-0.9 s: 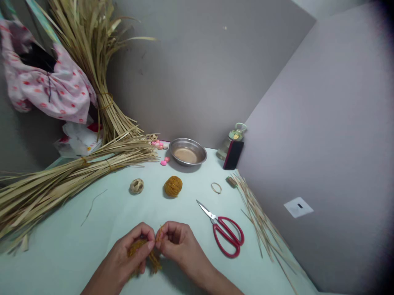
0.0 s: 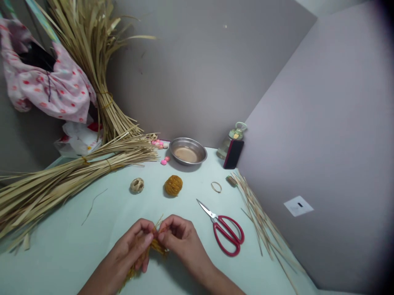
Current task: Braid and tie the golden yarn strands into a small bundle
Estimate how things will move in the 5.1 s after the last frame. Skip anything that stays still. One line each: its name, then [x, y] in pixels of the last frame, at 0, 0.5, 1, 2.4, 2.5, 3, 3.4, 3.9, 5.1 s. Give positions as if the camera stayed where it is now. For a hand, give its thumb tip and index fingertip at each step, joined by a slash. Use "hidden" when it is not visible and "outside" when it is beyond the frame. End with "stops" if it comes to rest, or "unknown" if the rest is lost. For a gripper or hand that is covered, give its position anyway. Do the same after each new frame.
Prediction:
bundle of golden yarn strands: [150, 247] [147, 247] [147, 246] [148, 235] [143, 242] [148, 230] [146, 253] [151, 238] [148, 253]
left hand: [154, 230]/[157, 238] [153, 229]/[151, 238] [154, 230]/[153, 242] [140, 230]/[137, 228] [150, 242]/[147, 242] [128, 223]/[129, 226] [160, 265]/[160, 225] [150, 228]/[148, 243] [159, 240]/[156, 256]
right hand: [156, 234]/[161, 236] [144, 267]/[158, 246] [157, 246]/[155, 245] [154, 237]/[162, 236] [153, 241]/[160, 240] [163, 228]/[169, 229] [145, 259]/[156, 251] [164, 226]/[163, 233] [164, 227]/[164, 245]

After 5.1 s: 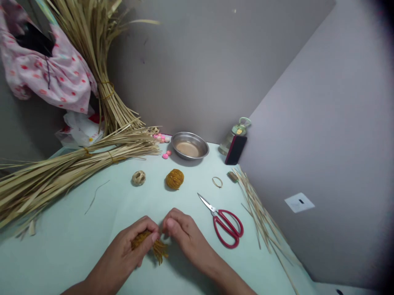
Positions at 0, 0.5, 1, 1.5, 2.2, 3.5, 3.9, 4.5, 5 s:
left hand: [160, 230]/[157, 245] [158, 230]/[157, 231] [159, 229]/[155, 239] [156, 227]/[153, 236] [152, 215]/[152, 227] [162, 231]/[158, 239] [157, 225]/[156, 234] [157, 226]/[154, 238] [155, 221]/[152, 233]
right hand: [166, 218]/[165, 235] [160, 224]/[162, 229] [159, 233]/[159, 232] [157, 234]/[158, 233] [156, 231]/[160, 232] [159, 225]/[161, 238] [160, 225]/[160, 228] [159, 237]/[159, 235] [159, 238]/[159, 237]

